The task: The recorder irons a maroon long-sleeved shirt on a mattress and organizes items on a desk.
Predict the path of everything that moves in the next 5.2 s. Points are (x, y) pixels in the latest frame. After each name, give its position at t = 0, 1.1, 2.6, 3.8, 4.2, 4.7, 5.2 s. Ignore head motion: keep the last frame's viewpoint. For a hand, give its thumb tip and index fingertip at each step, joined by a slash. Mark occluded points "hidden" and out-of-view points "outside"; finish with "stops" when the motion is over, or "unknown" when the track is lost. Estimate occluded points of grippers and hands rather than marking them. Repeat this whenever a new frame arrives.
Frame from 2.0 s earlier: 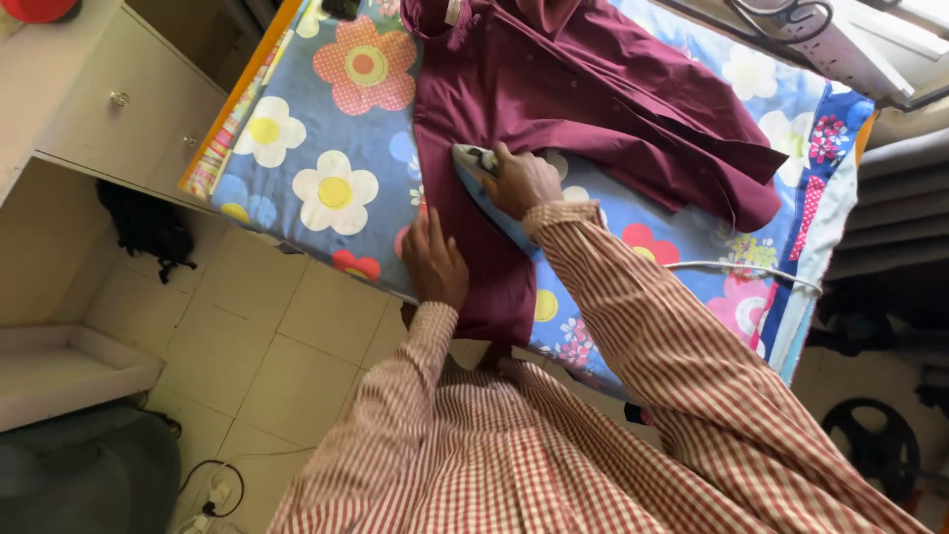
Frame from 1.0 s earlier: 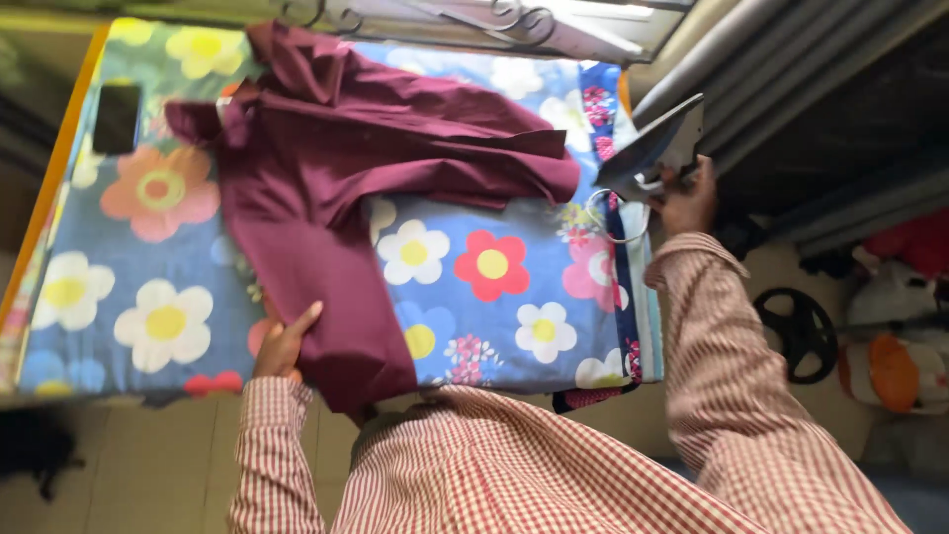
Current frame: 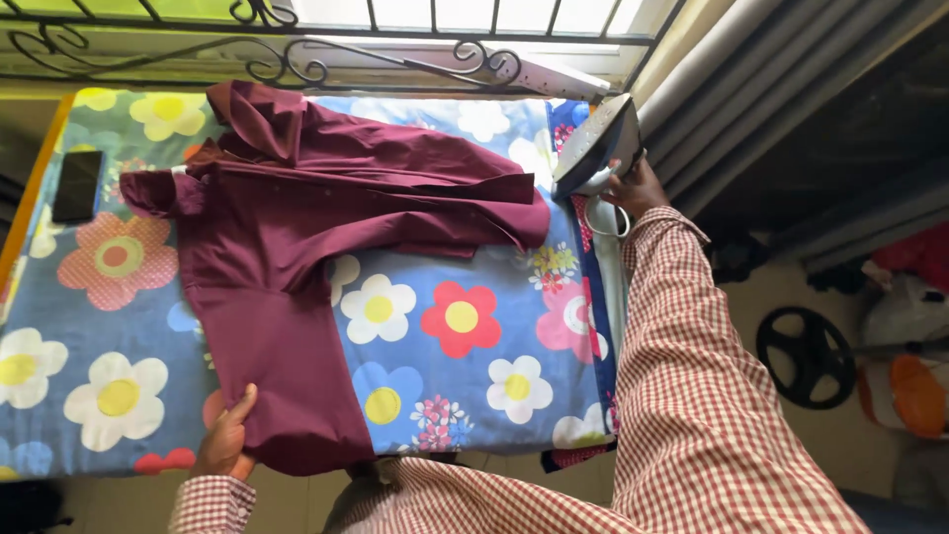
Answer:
maroon long-sleeved shirt: (326, 208) (305, 204) (277, 179) (295, 184) (284, 181) (283, 179) (292, 181)
left hand: (254, 385)/(266, 372) (233, 335)/(241, 322) (239, 253)/(251, 246) (249, 261)/(226, 262) (240, 254)/(222, 267) (233, 263)/(232, 273) (239, 251)/(243, 237)
right hand: (612, 178)/(620, 151) (446, 316)/(443, 321) (303, 444)/(319, 430) (244, 432)/(235, 379) (240, 448)/(241, 377) (244, 435)/(239, 375) (246, 411)/(242, 360)

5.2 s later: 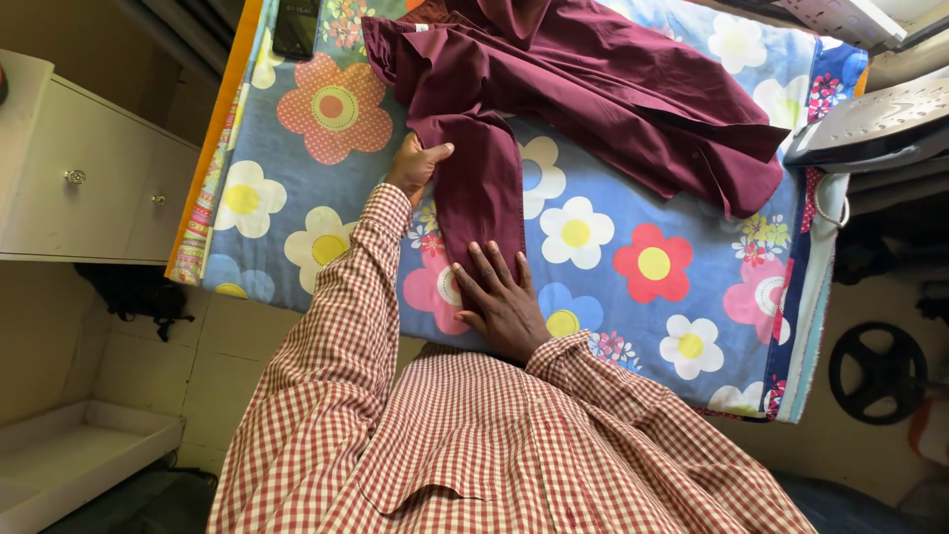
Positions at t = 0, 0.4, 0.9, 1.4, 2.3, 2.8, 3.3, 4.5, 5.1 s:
blue and white steam iron: (872, 133) (872, 133) (872, 133) (872, 133) (872, 133) (898, 107) (940, 156) (423, 219) (442, 209)
left hand: (452, 143)/(454, 127) (448, 138)/(434, 129) (444, 162)/(416, 158) (480, 201)/(480, 179) (532, 269)/(523, 221) (531, 319)/(518, 271) (529, 315)/(516, 268) (434, 321)/(404, 285) (434, 231)/(415, 190)
right hand: (456, 316)/(457, 266) (460, 323)/(456, 271) (481, 324)/(473, 310) (469, 321)/(467, 278) (836, 214)/(918, 200) (914, 131)/(932, 115) (844, 178)/(867, 168) (426, 194)/(443, 173) (455, 190)/(476, 164)

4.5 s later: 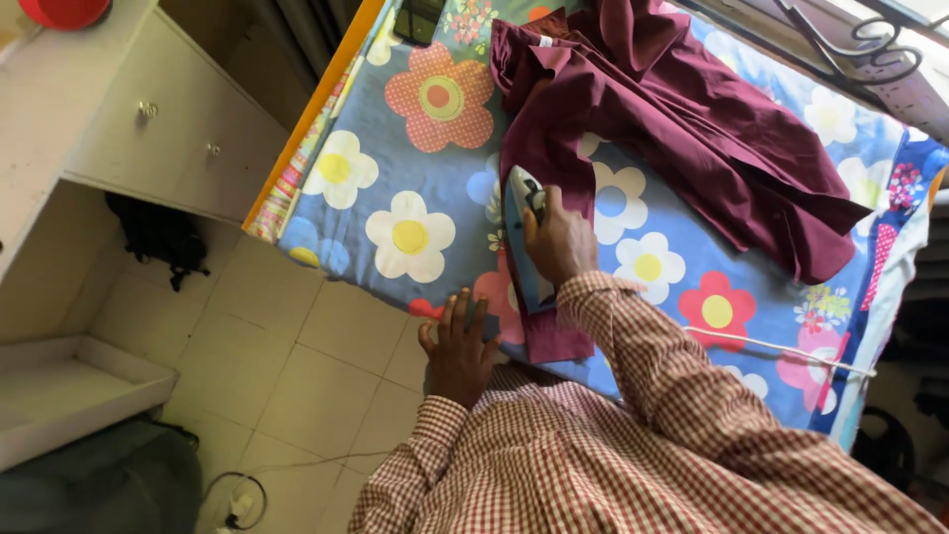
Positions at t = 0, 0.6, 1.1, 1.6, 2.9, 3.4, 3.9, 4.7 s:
blue and white steam iron: (528, 237) (556, 237) (559, 242) (567, 197) (543, 200) (574, 279) (564, 353) (583, 343)
left hand: (502, 337)/(482, 296) (519, 249)/(512, 205) (517, 252)/(510, 204) (523, 193)/(534, 153) (530, 316)/(512, 312) (521, 326)/(516, 340) (458, 350)/(460, 351) (482, 328)/(478, 317)
right hand: (526, 212)/(546, 194) (556, 214)/(581, 193) (563, 224)/(588, 203) (573, 178)/(600, 170) (535, 180)/(551, 161) (567, 289)/(551, 253) (559, 367)/(537, 334) (581, 351)/(581, 313)

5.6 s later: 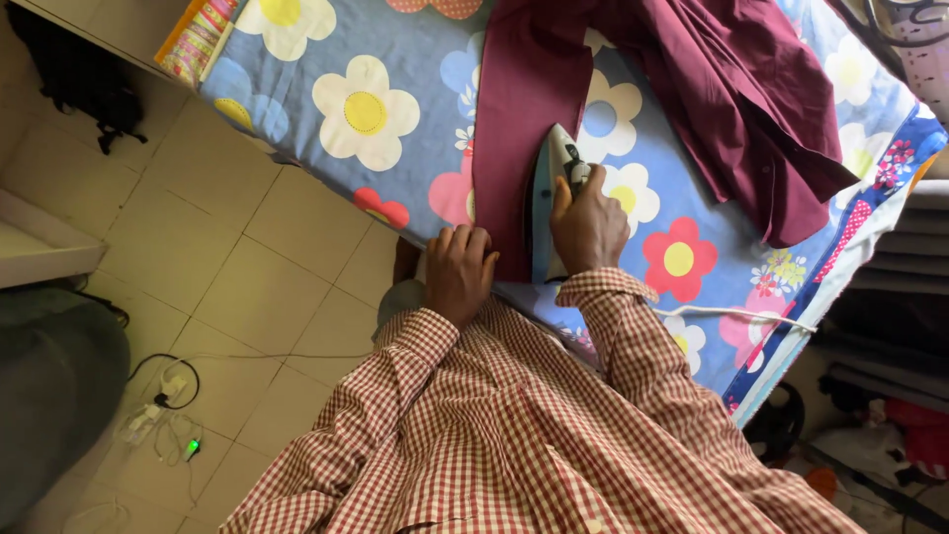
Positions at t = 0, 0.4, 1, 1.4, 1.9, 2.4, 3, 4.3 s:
blue and white steam iron: (558, 200) (553, 144) (492, 139) (490, 159) (585, 142) (525, 112) (475, 164) (459, 152)
left hand: (499, 252)/(486, 245) (498, 253)/(486, 243) (444, 253)/(442, 237) (433, 243)/(431, 230) (495, 237)/(477, 238) (481, 251)/(475, 270) (483, 264)/(475, 274) (480, 250)/(465, 247)
right hand: (562, 175)/(594, 169) (555, 116)/(587, 107) (488, 110)/(522, 98) (488, 136)/(518, 126) (580, 116)/(602, 92) (519, 83)/(545, 78) (470, 148)/(490, 120) (446, 131)/(473, 110)

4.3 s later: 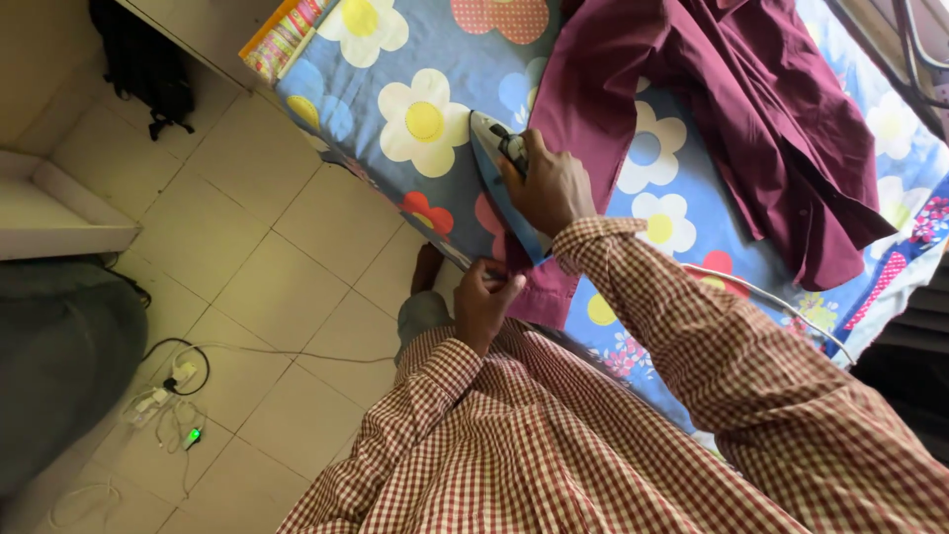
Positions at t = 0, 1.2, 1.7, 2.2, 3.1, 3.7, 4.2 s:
blue and white steam iron: (509, 181) (582, 118) (626, 245) (610, 216) outside outside outside
maroon long-sleeved shirt: (694, 62) (694, 62) (694, 62) (707, 103) (702, 122) (700, 130) (700, 130)
left hand: (516, 276)/(500, 272) (543, 271)/(539, 273) (540, 281)/(518, 293) (521, 296)/(517, 270) (381, 356)/(381, 349) (402, 317)/(399, 303) (430, 277)/(419, 259)
right hand: (499, 160)/(526, 143) (572, 108)/(592, 83) (624, 222)/(647, 213) (611, 206)/(637, 184) outside outside outside

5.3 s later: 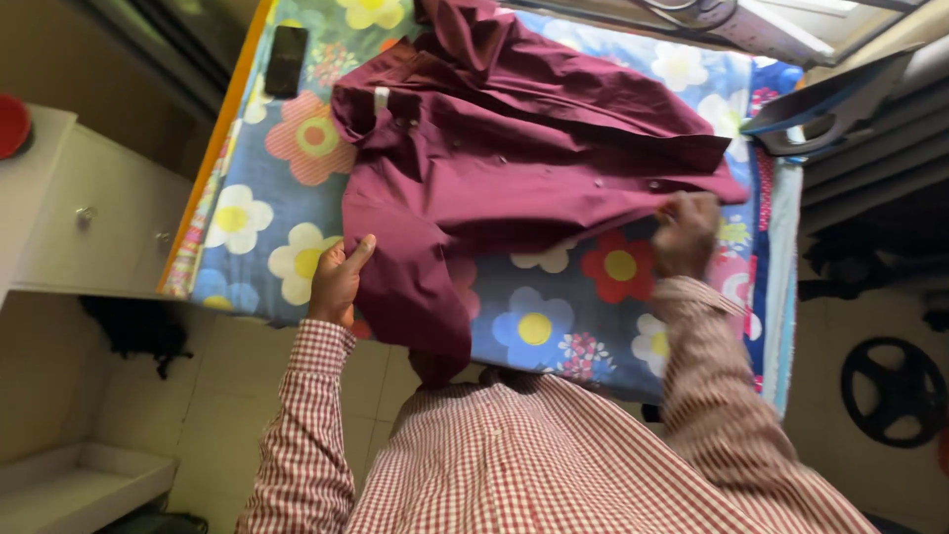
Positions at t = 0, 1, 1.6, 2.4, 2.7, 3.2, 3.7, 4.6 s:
maroon long-sleeved shirt: (497, 160) (497, 252) (499, 245) (491, 252) (500, 257) (491, 258) (472, 255) (419, 255)
left hand: (370, 241)/(377, 239) (327, 317)/(316, 312) (358, 143)/(332, 104) (321, 206)/(338, 200) (320, 196)/(338, 192) (321, 217)/(313, 212) (234, 192)/(229, 194) (297, 125)/(279, 116)
right hand: (664, 216)/(664, 211) (617, 274)/(634, 250) (616, 271)/(622, 267) (643, 323)/(645, 317) (678, 280)/(684, 274) (658, 216)/(675, 204) (667, 202)/(671, 204) (589, 257)/(593, 245)

